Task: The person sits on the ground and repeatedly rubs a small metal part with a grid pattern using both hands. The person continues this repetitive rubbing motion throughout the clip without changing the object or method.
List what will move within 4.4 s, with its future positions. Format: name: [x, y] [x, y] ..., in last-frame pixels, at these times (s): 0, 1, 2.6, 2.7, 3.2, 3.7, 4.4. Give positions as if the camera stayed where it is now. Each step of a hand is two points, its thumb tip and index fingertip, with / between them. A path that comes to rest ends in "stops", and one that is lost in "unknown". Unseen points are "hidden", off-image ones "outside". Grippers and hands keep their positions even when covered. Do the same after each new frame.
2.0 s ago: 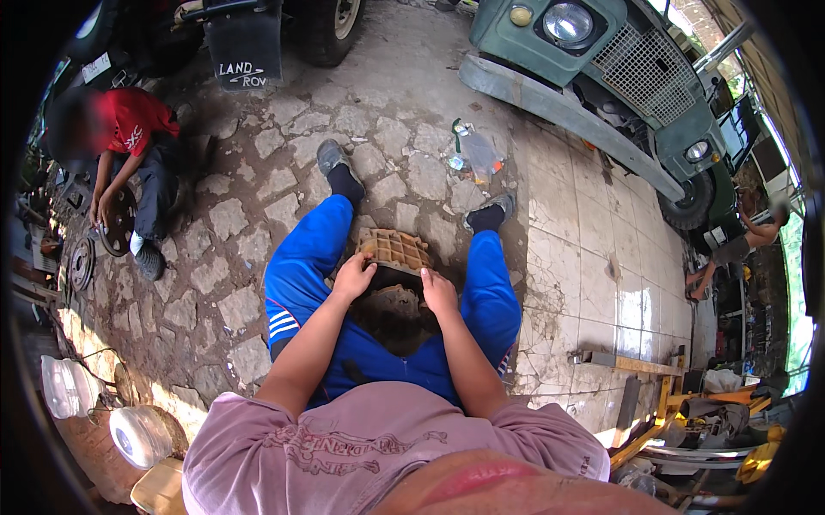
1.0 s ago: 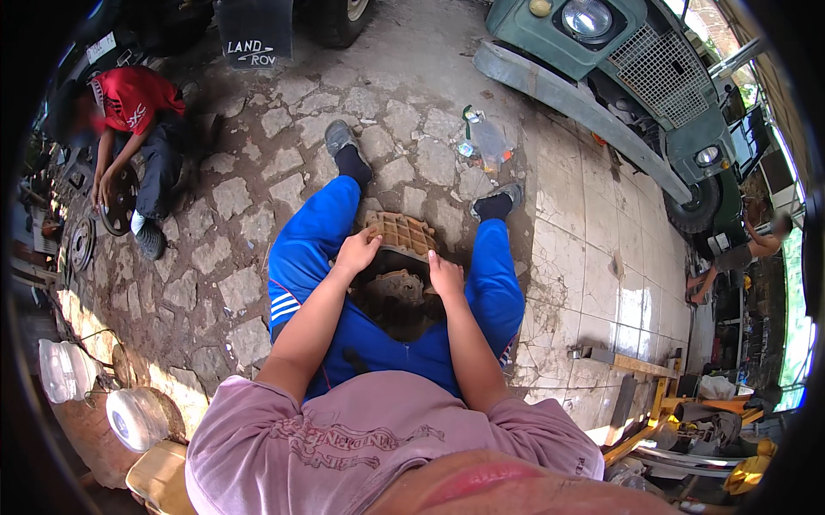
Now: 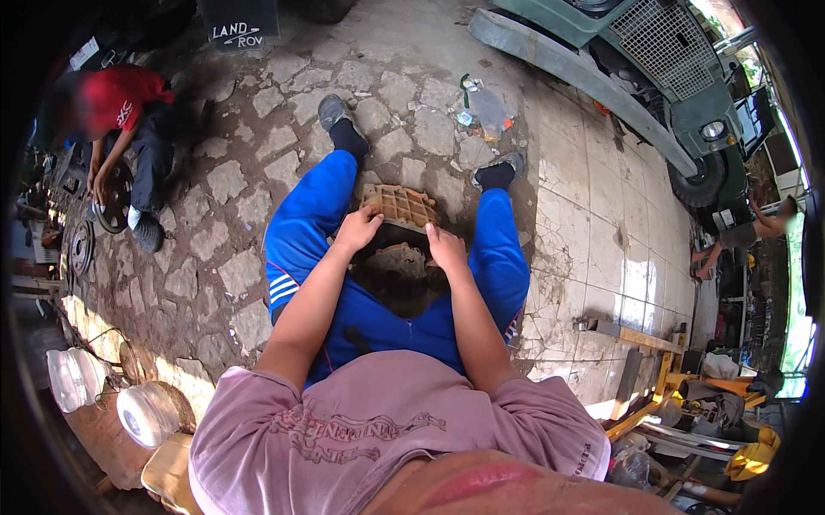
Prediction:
left hand: [384, 216]/[379, 208] [375, 209]/[371, 202] [386, 221]/[376, 210] [388, 219]/[378, 207] [382, 209]/[375, 204] [378, 204]/[372, 207] [365, 189]/[369, 208]

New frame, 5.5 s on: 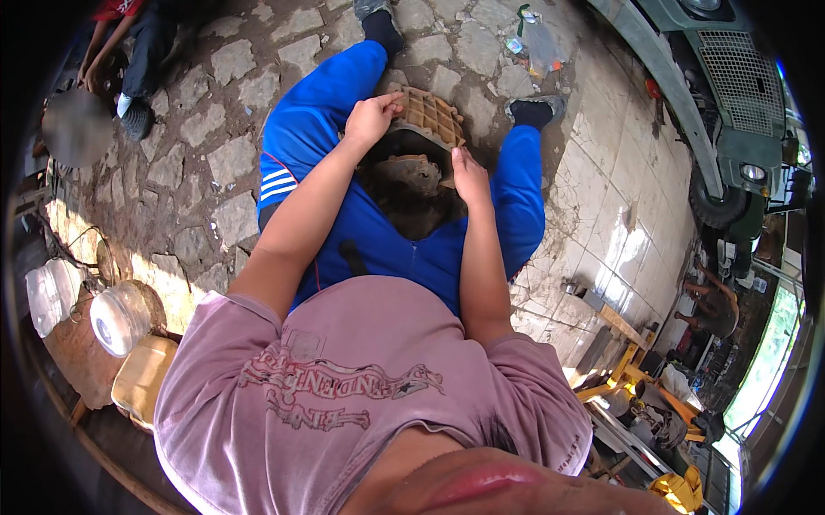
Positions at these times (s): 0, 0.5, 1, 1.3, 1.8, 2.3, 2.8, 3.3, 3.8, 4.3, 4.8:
left hand: [390, 107]/[398, 93] [398, 119]/[394, 107] [406, 123]/[386, 111] [398, 116]/[388, 107] [399, 118]/[395, 105] [395, 112]/[392, 108] [393, 110]/[391, 108] [391, 111]/[388, 110] stops

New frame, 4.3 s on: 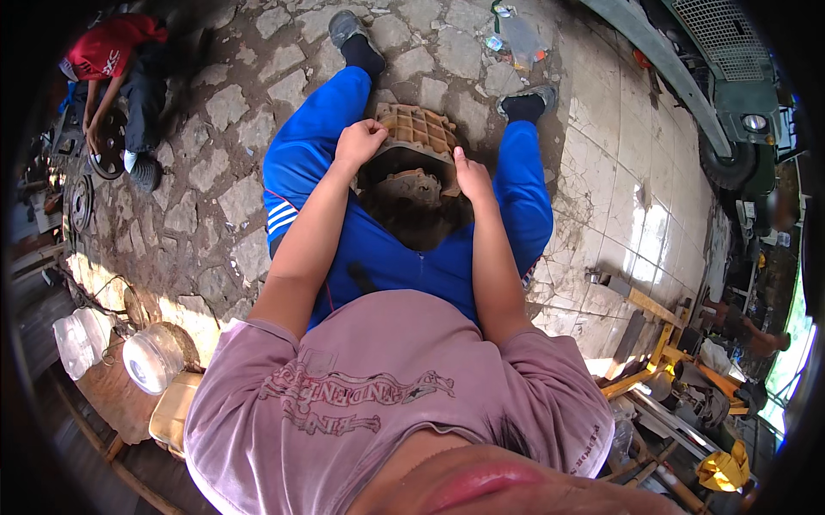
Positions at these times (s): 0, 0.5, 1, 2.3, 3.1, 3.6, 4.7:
left hand: [384, 133]/[381, 132] [382, 136]/[378, 135] [395, 140]/[389, 135] [376, 143]/[374, 117] [394, 133]/[372, 131] [393, 132]/[381, 137] [368, 119]/[366, 130]

